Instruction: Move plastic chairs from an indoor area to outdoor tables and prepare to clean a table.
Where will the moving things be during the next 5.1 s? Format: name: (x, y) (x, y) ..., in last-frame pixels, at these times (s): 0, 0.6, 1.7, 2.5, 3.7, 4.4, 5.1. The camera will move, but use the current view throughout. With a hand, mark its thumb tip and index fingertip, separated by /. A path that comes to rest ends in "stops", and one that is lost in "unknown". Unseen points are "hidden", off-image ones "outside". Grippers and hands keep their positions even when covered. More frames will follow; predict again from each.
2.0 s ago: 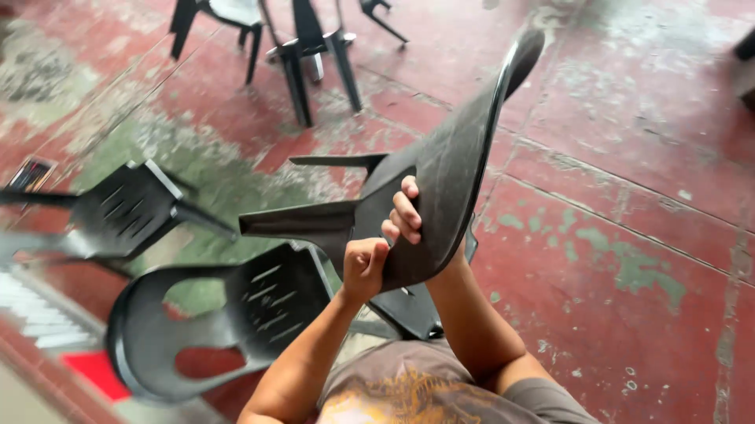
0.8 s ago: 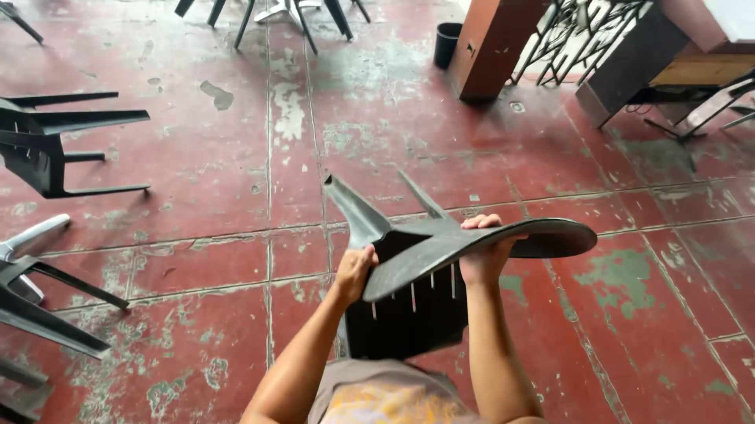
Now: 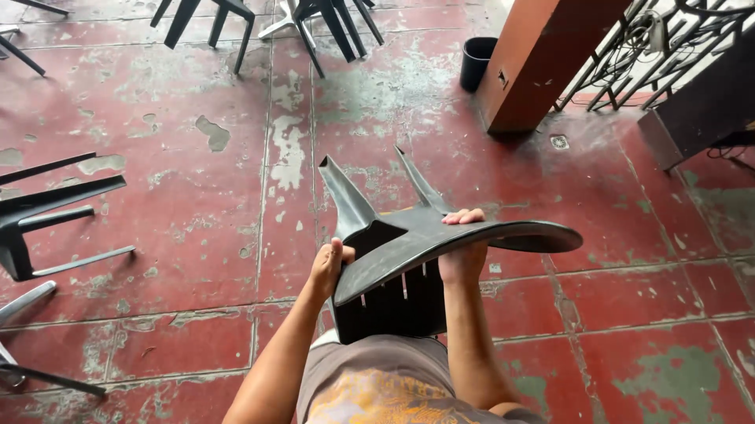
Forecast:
black plastic chair: (407, 253) (401, 98) outside outside outside outside outside
left hand: (336, 241)/(341, 269) (323, 102)/(350, 98) outside outside outside outside outside
right hand: (473, 218)/(462, 222) (452, 73)/(446, 81) outside outside outside outside outside

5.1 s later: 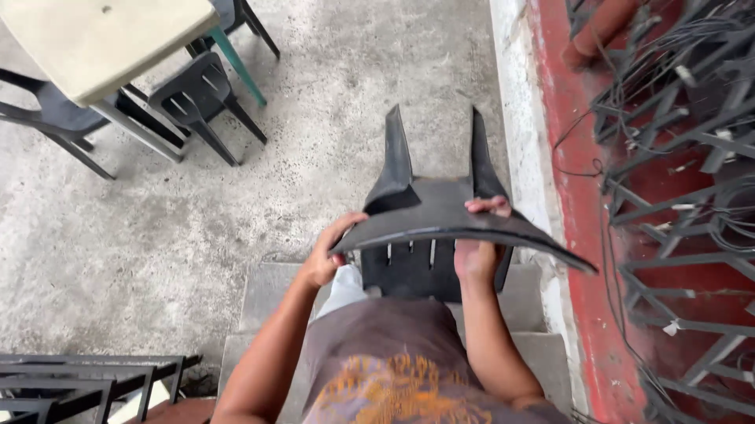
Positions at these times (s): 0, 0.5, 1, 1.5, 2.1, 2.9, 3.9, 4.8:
black plastic chair: (436, 224) (335, 44) outside outside outside outside outside outside
left hand: (337, 256)/(365, 213) (289, 105)/(319, 75) (318, 22)/(332, 17) outside outside outside outside outside
right hand: (487, 219)/(492, 200) (425, 85)/(416, 77) (417, 14)/(401, 7) outside outside outside outside outside

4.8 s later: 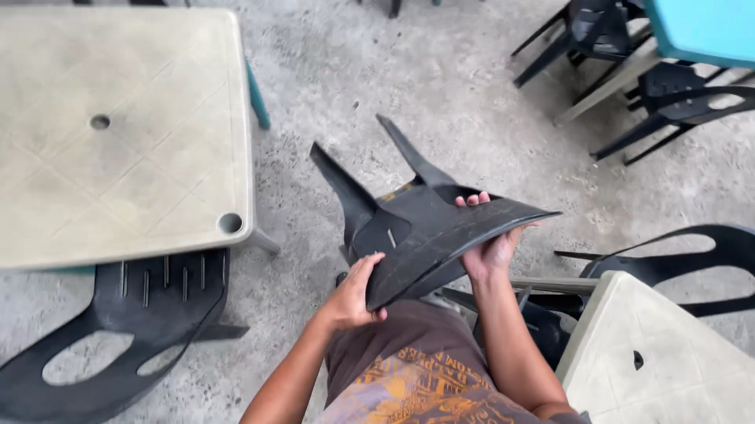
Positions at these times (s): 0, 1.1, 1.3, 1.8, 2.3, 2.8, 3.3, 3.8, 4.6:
black plastic chair: (427, 233) (410, 116) (389, 109) (383, 114) (346, 105) (327, 108) (334, 93) (361, 133) hidden
left hand: (392, 309)/(379, 247) (451, 149)/(400, 161) (438, 149)/(392, 162) (407, 143)/(396, 150) (372, 159)/(370, 152) (353, 154)/(344, 177) (373, 140)/(360, 149) (454, 234)/(446, 231) (570, 308)/(562, 311)
right hand: (537, 219)/(481, 198) (354, 88)/(347, 124) (337, 97)/(331, 132) (329, 163)/(344, 184) (380, 154)/(370, 161) (375, 116)/(362, 114) (375, 134)/(353, 132) (420, 228)/(422, 230) (529, 335)/(525, 331)

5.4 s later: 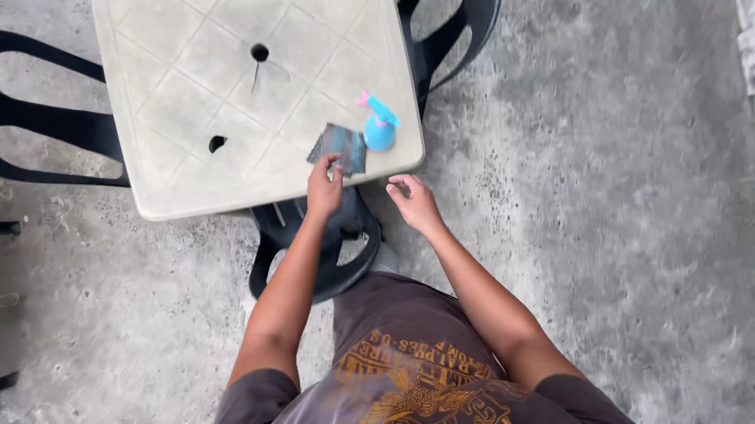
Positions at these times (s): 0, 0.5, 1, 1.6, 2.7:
blue spray bottle with pink nozzle: (379, 127) (377, 135) (527, 160) (690, 242) outside
blue-grey cleaning cloth: (341, 148) (349, 155) (477, 114) (689, 201) outside
left hand: (341, 161)/(340, 151) (347, 157)/(321, 144) (473, 122)/(465, 118) (705, 193)/(700, 193) outside
right hand: (388, 187)/(392, 180) (367, 139)/(381, 121) (551, 125)/(561, 107) (740, 232)/(732, 229) outside

